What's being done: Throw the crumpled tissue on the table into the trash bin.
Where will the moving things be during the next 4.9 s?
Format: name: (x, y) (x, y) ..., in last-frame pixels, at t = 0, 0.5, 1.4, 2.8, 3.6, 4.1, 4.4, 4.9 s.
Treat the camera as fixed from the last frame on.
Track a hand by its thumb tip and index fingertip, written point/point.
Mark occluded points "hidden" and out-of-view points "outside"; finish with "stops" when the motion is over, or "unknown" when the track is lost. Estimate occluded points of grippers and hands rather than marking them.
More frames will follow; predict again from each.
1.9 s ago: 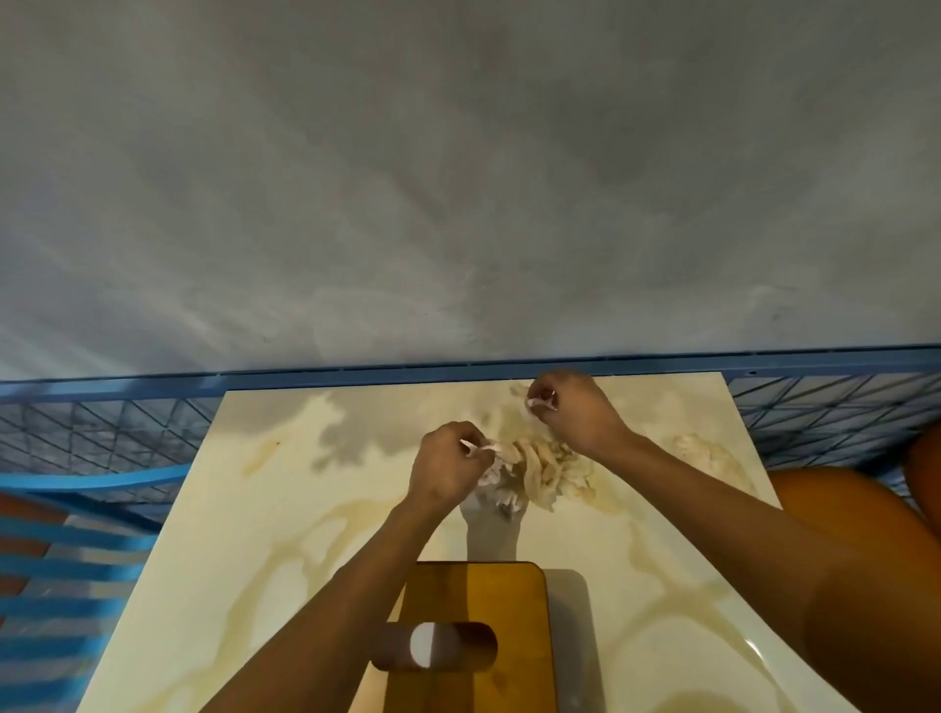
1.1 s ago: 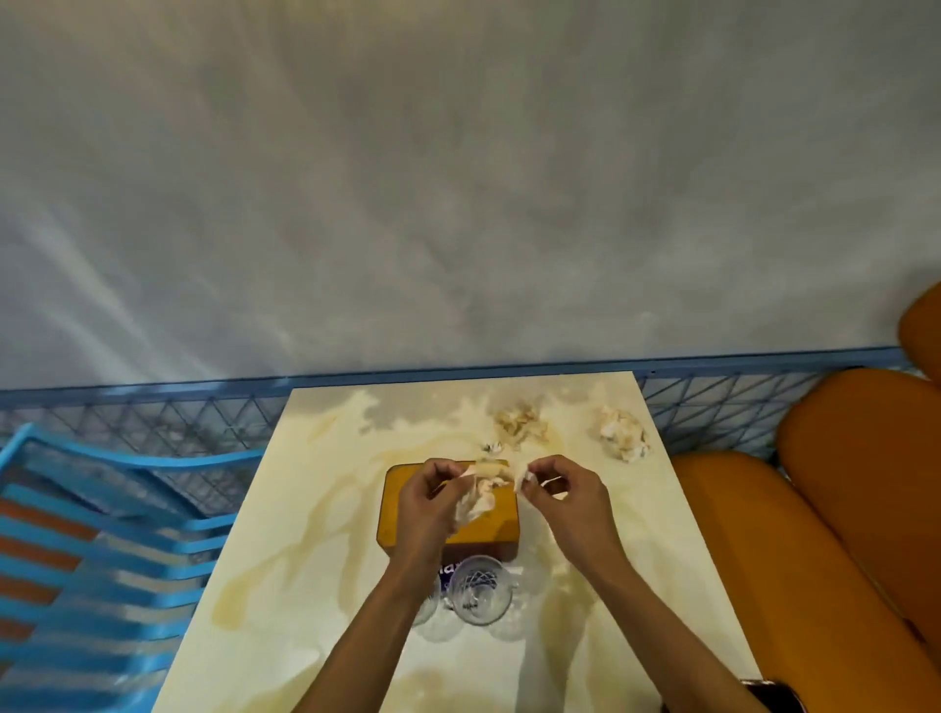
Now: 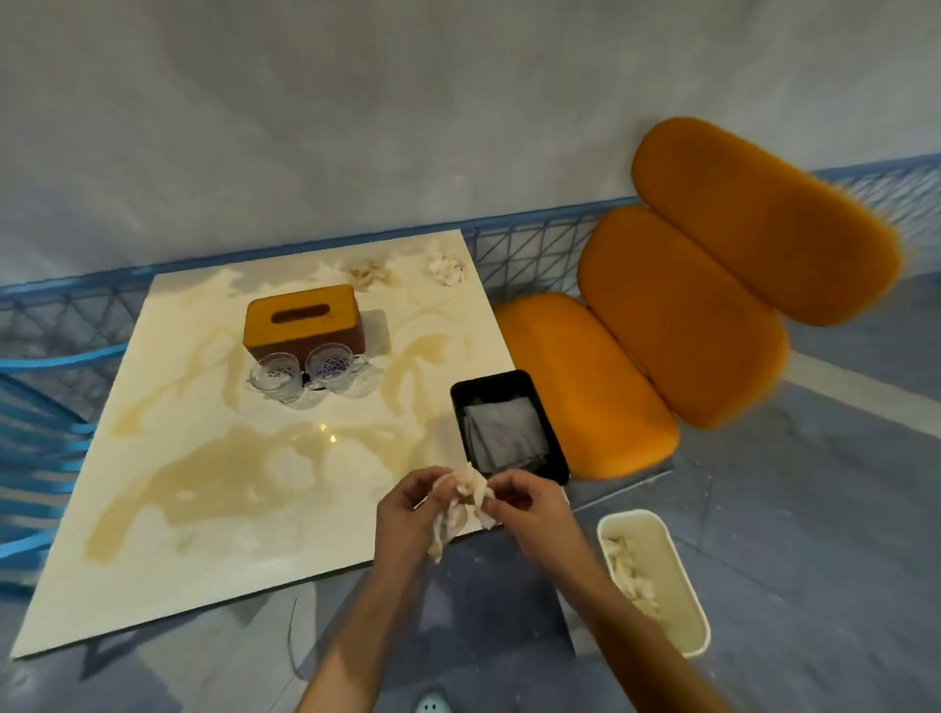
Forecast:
crumpled stained white tissue: (462, 503) (647, 576) (675, 589) (718, 582) hidden hidden hidden hidden
left hand: (451, 484)/(455, 479) (609, 521)/(636, 542) (669, 568)/(654, 556) (670, 610)/(668, 584) (483, 503)/(490, 493) (338, 372)/(340, 372) (299, 328)/(300, 312) (324, 261)/(331, 254)
right hand: (480, 500)/(479, 498) (671, 588)/(672, 587) (708, 623)/(703, 620) (715, 613)/(701, 587) (538, 481)/(538, 484) (413, 358)/(412, 364) (382, 313)/(382, 321) (389, 274)/(387, 275)

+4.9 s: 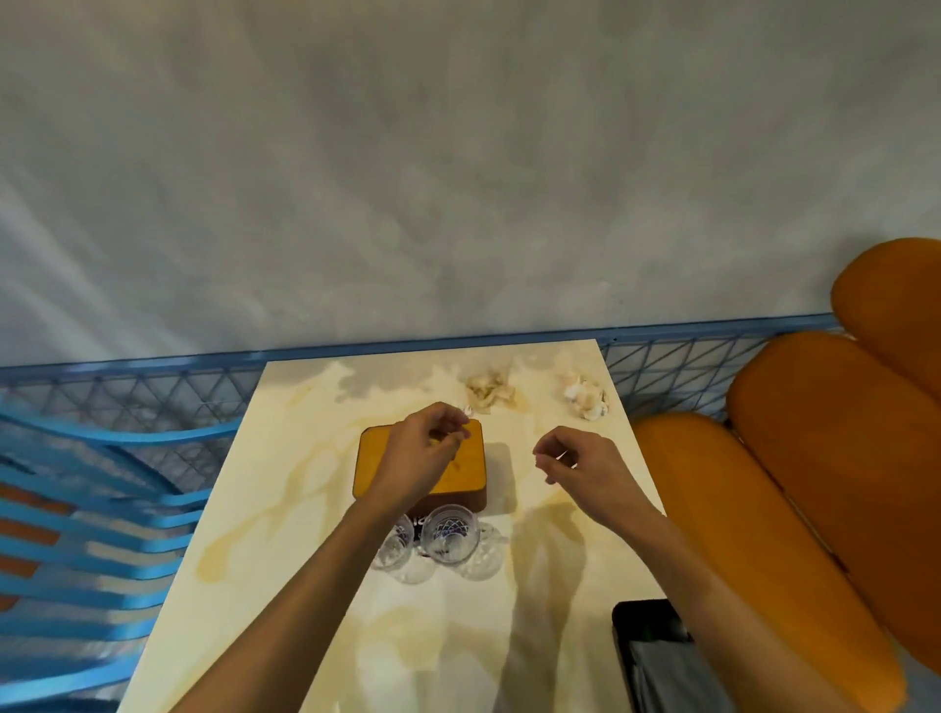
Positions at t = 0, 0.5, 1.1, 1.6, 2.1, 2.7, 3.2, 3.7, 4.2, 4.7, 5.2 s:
soggy brownish tissue: (490, 390) (490, 390) (475, 383) (489, 378) (515, 378) (556, 511) (562, 711) outside outside outside outside
small white tissue scrap: hidden (469, 401) (462, 406) (456, 387) (483, 376) (501, 513) (488, 688) outside outside outside hidden
left hand: (457, 433)/(467, 427) (452, 390)/(458, 388) (462, 405)/(454, 400) (457, 387)/(449, 385) (491, 370)/(480, 376) (502, 524)/(499, 517) (489, 687)/(481, 695) outside outside outside outside
right hand: (537, 455)/(534, 456) (524, 415)/(510, 415) (484, 395)/(470, 384) (490, 361)/(487, 360) (521, 352)/(520, 349) (566, 481)/(568, 481) (565, 668)/(568, 673) outside outside outside outside

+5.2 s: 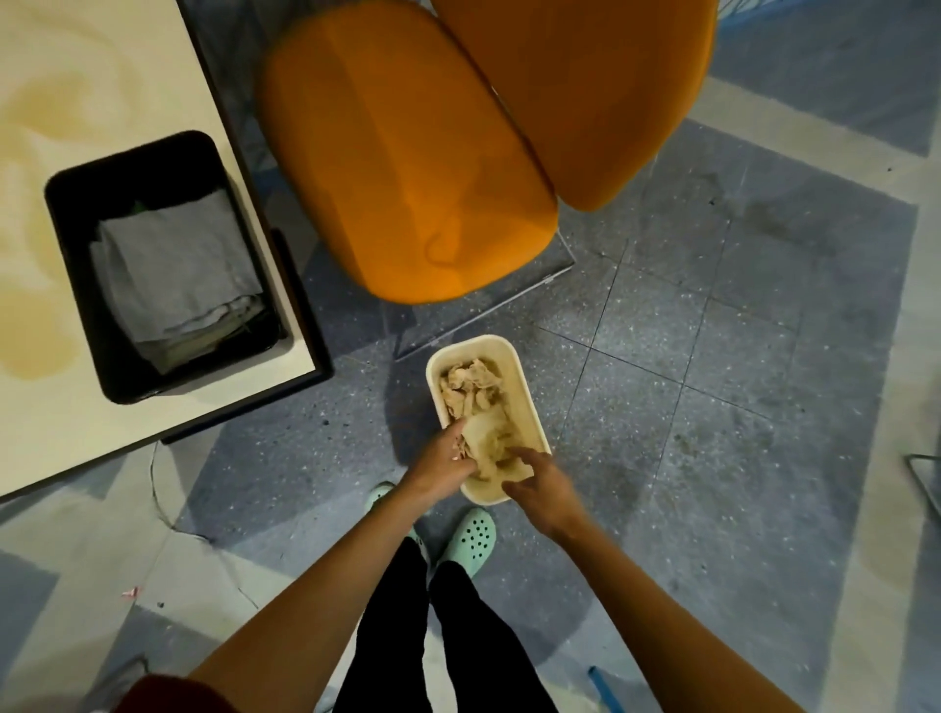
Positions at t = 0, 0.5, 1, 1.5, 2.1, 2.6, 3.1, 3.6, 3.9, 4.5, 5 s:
left hand: (472, 465)/(467, 417) (442, 505)/(452, 476) (346, 544)/(365, 525) (95, 527)/(120, 526) outside outside outside outside outside outside outside
right hand: (502, 485)/(510, 451) (477, 496)/(478, 466) (410, 521)/(404, 527) (132, 514)/(153, 532) outside outside outside outside outside outside outside

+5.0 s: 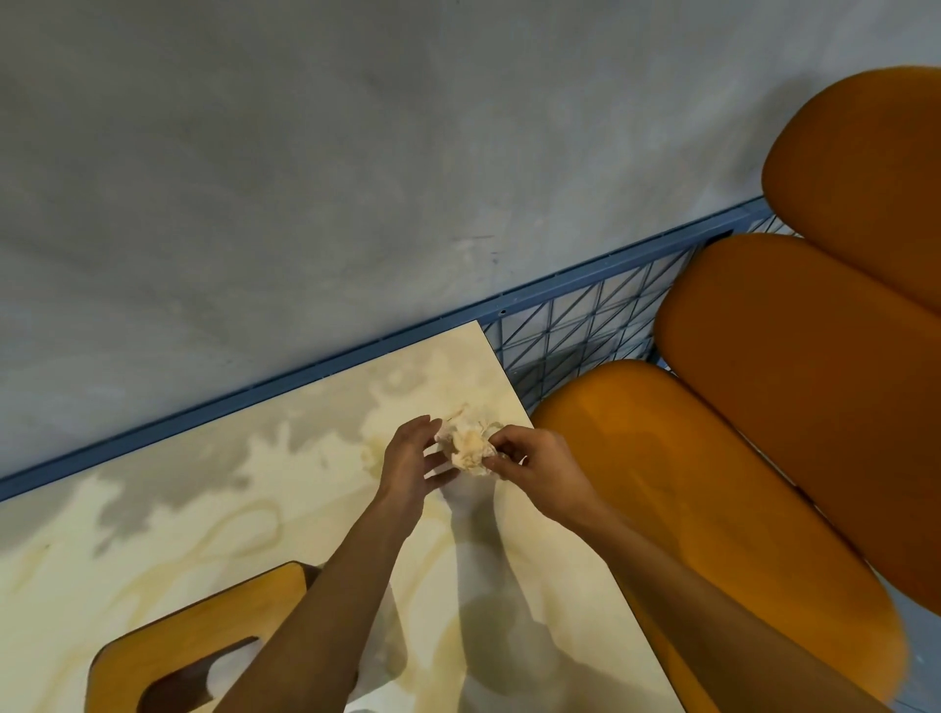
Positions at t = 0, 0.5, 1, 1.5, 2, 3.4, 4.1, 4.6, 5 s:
crumpled white tissue wad: (468, 442) (485, 463) (471, 629) outside outside outside outside stops
left hand: (438, 426)/(435, 419) (463, 468)/(467, 453) outside/(464, 694) outside outside outside outside outside unknown
right hand: (482, 458)/(478, 447) (495, 501)/(493, 429) outside outside unknown

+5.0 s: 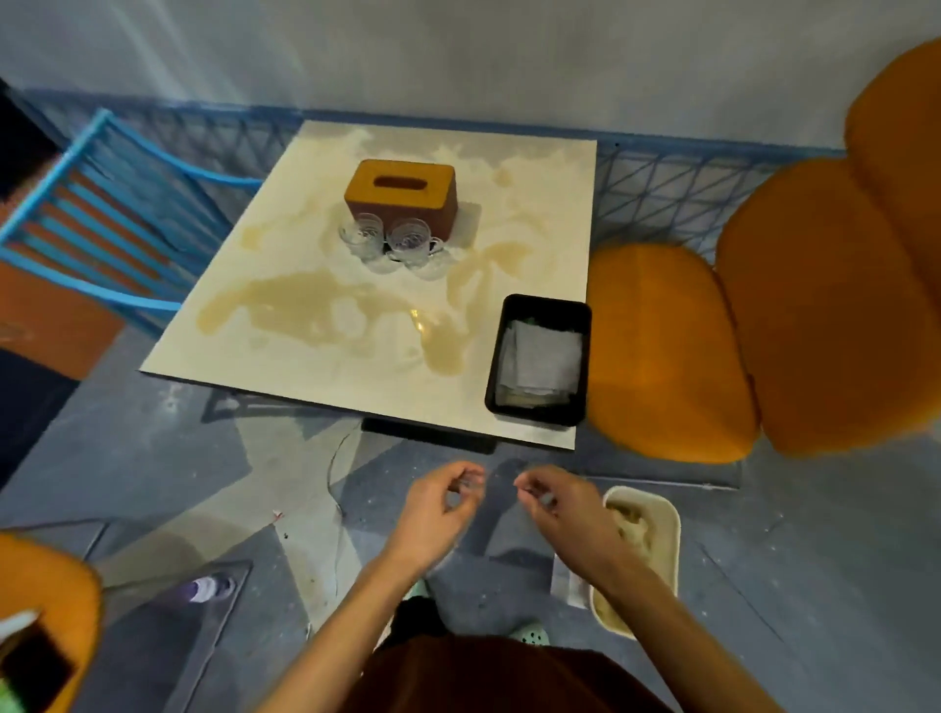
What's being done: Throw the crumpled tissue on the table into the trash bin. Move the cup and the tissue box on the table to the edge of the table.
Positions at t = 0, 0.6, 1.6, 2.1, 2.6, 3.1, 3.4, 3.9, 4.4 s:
clear glass cup with handle: (410, 241) (410, 241) (410, 241) (410, 241) (405, 244) (425, 250) (467, 248) (524, 175) (543, 126)
left hand: (476, 492)/(490, 475) (323, 426)/(333, 412) (325, 281)/(331, 260) (358, 247)/(362, 230) (382, 238)/(385, 225) (399, 248)/(404, 227) (434, 237)/(441, 212) (503, 174)/(505, 151) (534, 130)/(534, 120)
right hand: (525, 491)/(520, 484) (363, 420)/(357, 414) (369, 285)/(376, 261) (405, 250)/(420, 227) (415, 241)/(431, 231) (439, 251)/(435, 258) (482, 237)/(477, 242) (538, 175)/(535, 182) (556, 127)/(557, 126)

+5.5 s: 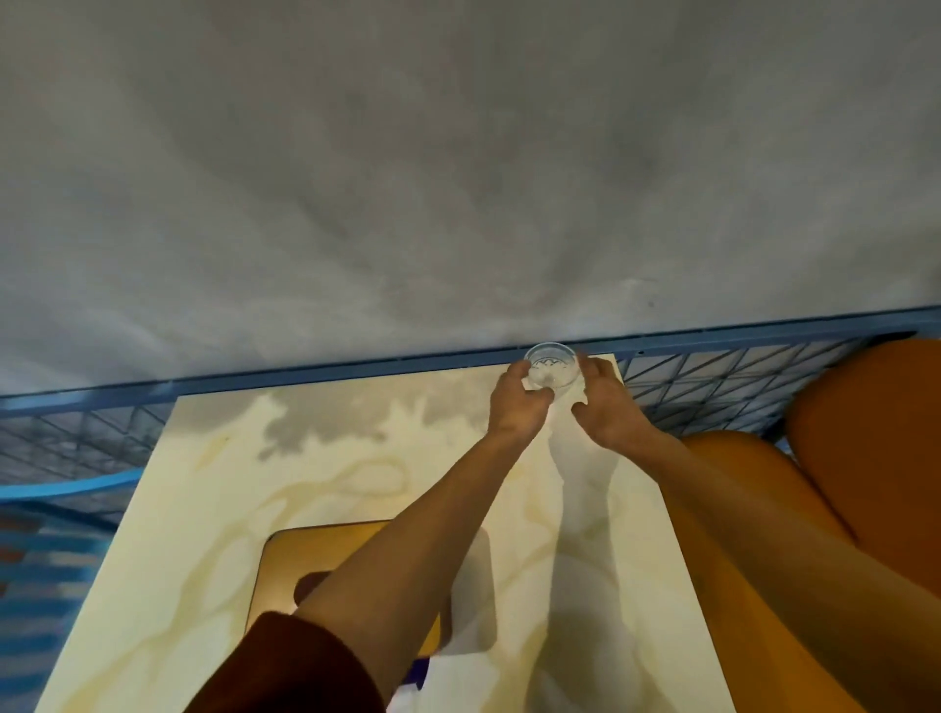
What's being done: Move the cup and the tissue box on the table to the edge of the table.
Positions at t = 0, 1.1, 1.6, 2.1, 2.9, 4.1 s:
clear glass cup with handle: hidden outside (311, 706) outside (439, 616) (492, 374)
left hand: (546, 393)/(529, 364) outside outside outside outside/(417, 575) (498, 404)/(494, 341)
right hand: (577, 404)/(582, 352) outside outside/(330, 705) outside (464, 661)/(453, 645) (530, 457)/(546, 433)

